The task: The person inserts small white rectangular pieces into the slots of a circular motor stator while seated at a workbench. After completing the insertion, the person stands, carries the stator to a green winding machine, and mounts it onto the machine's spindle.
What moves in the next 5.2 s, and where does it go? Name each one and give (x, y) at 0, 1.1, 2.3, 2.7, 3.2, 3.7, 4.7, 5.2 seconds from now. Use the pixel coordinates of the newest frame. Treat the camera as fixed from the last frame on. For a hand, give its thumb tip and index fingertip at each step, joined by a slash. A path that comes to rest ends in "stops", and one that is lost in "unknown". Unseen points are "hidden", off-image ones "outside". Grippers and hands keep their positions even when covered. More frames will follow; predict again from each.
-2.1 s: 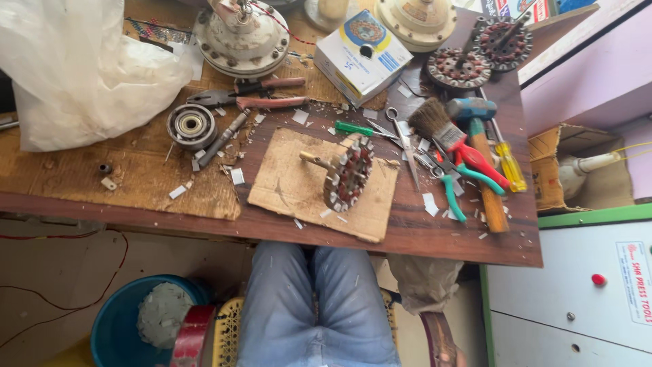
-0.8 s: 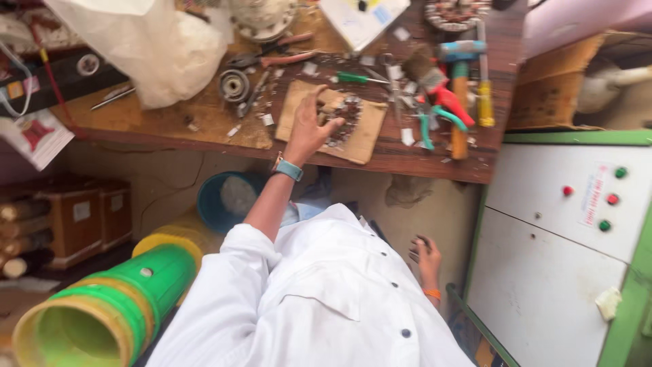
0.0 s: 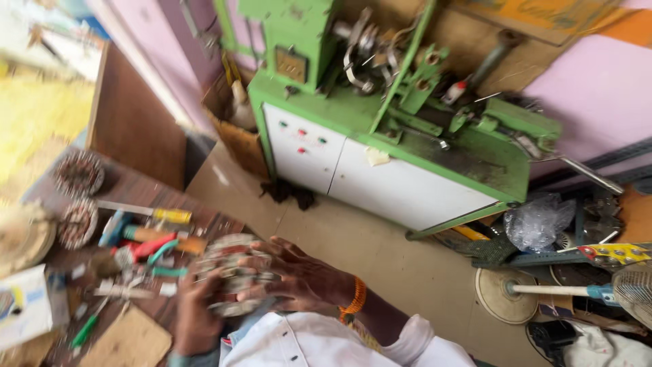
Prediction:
circular motor stator with shaft: (236, 273) (464, 54) (435, 61) stops
metal winding die with triangular wings: hidden hidden hidden hidden hidden hidden (422, 136) (467, 154)
left hand: (214, 271)/(213, 254) (358, 105)/(362, 109) (337, 103)/(339, 104) (353, 98)/(362, 92) (370, 114)/(370, 104) (376, 86)/(369, 81) (423, 146)/(408, 130) (473, 159)/(469, 138)
right hand: (275, 308)/(246, 294) (477, 55)/(482, 46) (486, 92)/(484, 91) (489, 99)/(488, 100) (467, 113)/(467, 114) (491, 121)/(487, 125) (443, 125)/(425, 134) (472, 159)/(468, 153)

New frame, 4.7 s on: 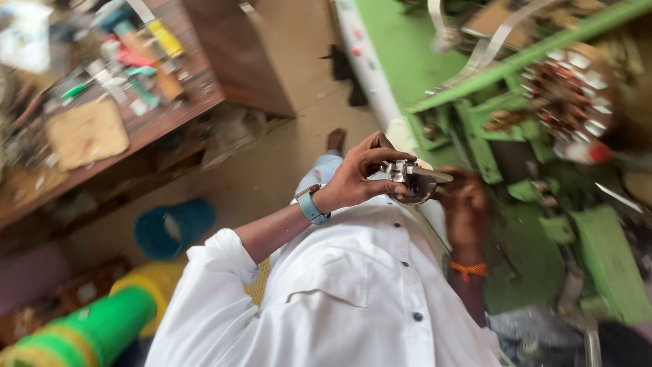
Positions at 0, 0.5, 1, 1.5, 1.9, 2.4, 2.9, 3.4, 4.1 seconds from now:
metal winding die with triangular wings: (416, 180) (467, 236) (472, 232) (478, 228) stops
metal winding die with round flange: (504, 20) (504, 20) (504, 20) (504, 20) (504, 20) outside outside (363, 59) (501, 257)
left hand: (401, 194)/(410, 158) (455, 251)/(483, 227) (458, 238)/(495, 236) outside (437, 4)/outside outside outside (365, 48)/(377, 37) (491, 281)/(576, 246)
right hand: (470, 185)/(451, 170) (466, 244)/(480, 231) (462, 304)/(464, 298) (484, 278)/(486, 272) (515, 254)/(517, 247) (483, 270)/(487, 263) (473, 279)/(478, 272) (491, 243)/(492, 235) (517, 258)/(512, 228)

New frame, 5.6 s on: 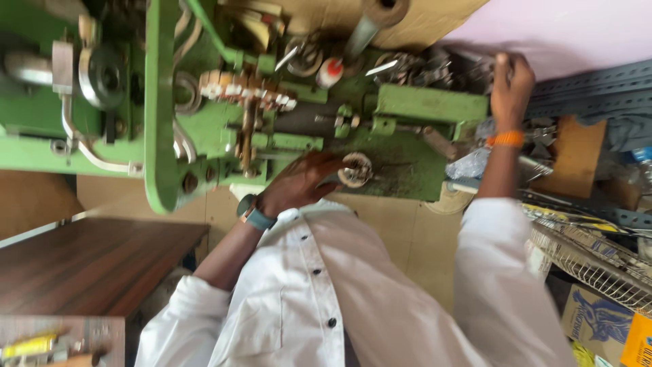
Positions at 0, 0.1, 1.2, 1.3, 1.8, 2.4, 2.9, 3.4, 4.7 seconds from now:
metal winding die with round flange: (477, 71) (471, 75) (442, 57) (441, 57) (441, 57) (435, 59) (451, 58) (426, 50) (440, 65)
left hand: (336, 189)/(347, 164) (333, 190)/(346, 167) (277, 197)/(277, 180) (274, 195)/(273, 178) (278, 192)/(277, 175) (265, 196)/(264, 184) (235, 209)/(232, 196) (217, 208)/(208, 192) (226, 185)/(218, 170)
right hand: (502, 48)/(493, 58) (525, 63)/(509, 66) (435, 54)/(454, 43) (429, 64)/(449, 50) (437, 69)/(448, 62) (439, 61)/(442, 36) (460, 73)/(464, 53) (435, 55)/(441, 47) (472, 43)/(480, 41)

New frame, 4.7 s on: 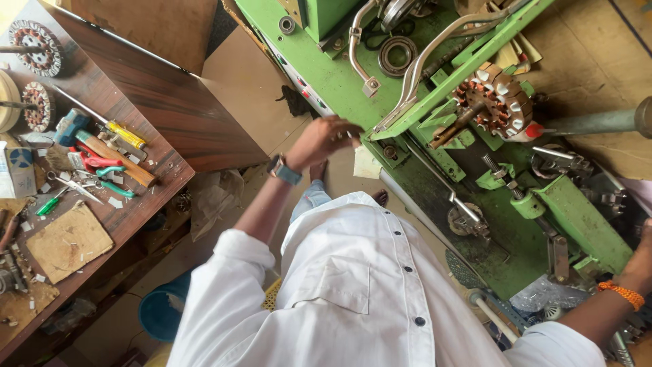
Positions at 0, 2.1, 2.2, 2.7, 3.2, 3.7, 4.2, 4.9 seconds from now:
metal winding die with triangular wings: (467, 219) (467, 219) (467, 219) (467, 219) (467, 219) (482, 231) (566, 213) (570, 127)
left hand: (361, 149)/(363, 134) (375, 147)/(366, 135) (372, 148)/(366, 132) (338, 147)/(342, 153) (433, 219)/(448, 208) (492, 231)/(491, 209) (483, 226)/(501, 179) (445, 75)/(481, 58)

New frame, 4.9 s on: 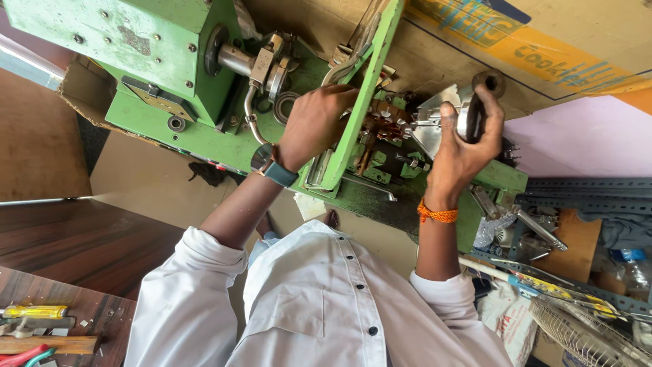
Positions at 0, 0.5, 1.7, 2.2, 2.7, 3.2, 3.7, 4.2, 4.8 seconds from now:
metal winding die with triangular wings: (448, 120) (442, 117) (440, 128) (502, 158) (480, 163) (468, 168) (401, 182) (381, 223) (412, 221)
left hand: (341, 112)/(361, 91) (353, 116)/(360, 92) (395, 137)/(407, 116) (395, 134)/(408, 117) (396, 139)/(402, 108) (337, 186)/(346, 160) (388, 188)/(383, 148) (374, 229)/(380, 206) (410, 232)/(427, 207)
right hand: (443, 106)/(477, 91) (432, 101)/(468, 84) (451, 119)/(474, 104) (520, 168)/(506, 129) (467, 182)/(458, 137) (475, 180)/(454, 146) (401, 237)/(433, 158) (439, 231)/(446, 221) (451, 222)/(455, 215)

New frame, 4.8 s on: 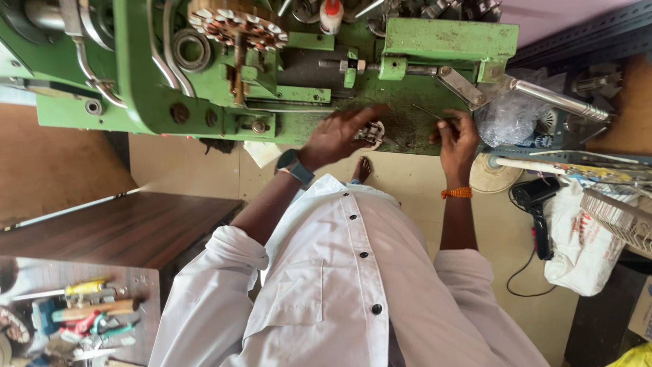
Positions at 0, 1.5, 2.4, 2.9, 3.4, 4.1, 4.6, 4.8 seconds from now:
metal winding die with triangular wings: (370, 134) (375, 134) (376, 133) (374, 133) (375, 131) (377, 128) stops
Allen key: (428, 112) (399, 132) (401, 132) (426, 112) (404, 104) (406, 102) (395, 100) (397, 106)
left hand: (372, 147)/(381, 112) (376, 151)/(382, 124) (377, 152)/(386, 122) (378, 151)/(382, 116) (381, 150)/(388, 113) (381, 143)/(385, 109) stops
right hand: (438, 121)/(442, 110) (408, 141)/(402, 151) (411, 139)/(415, 141) (411, 127)/(416, 121) (398, 122)/(400, 114) (398, 117)/(401, 111) (386, 129)/(388, 82) (389, 125)/(390, 97)

